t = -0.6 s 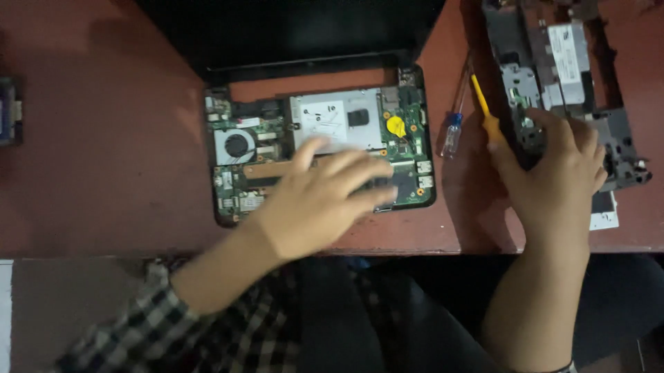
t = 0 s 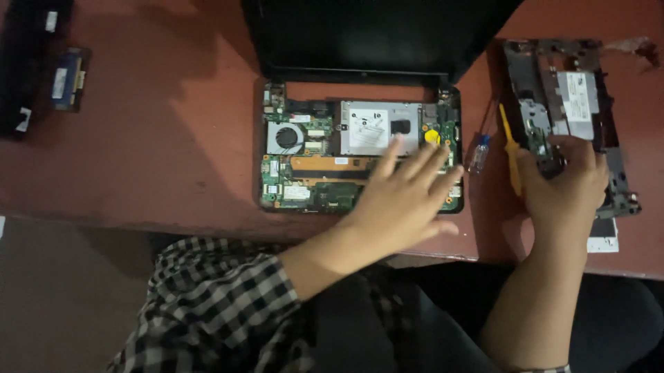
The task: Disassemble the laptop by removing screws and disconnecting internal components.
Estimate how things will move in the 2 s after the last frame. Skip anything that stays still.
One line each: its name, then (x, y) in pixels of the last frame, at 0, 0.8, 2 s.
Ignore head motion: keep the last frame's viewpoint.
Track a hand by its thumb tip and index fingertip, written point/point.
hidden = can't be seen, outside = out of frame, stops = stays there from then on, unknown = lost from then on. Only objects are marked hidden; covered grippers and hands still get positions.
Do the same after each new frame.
black laptop palm rest cover: (569, 126) (578, 110) (566, 90)
left hand: (459, 234)/(463, 164) (458, 233)/(467, 174) (446, 260)/(457, 177)
right hand: (525, 155)/(555, 139) (506, 126)/(537, 113) (546, 147)/(570, 128)

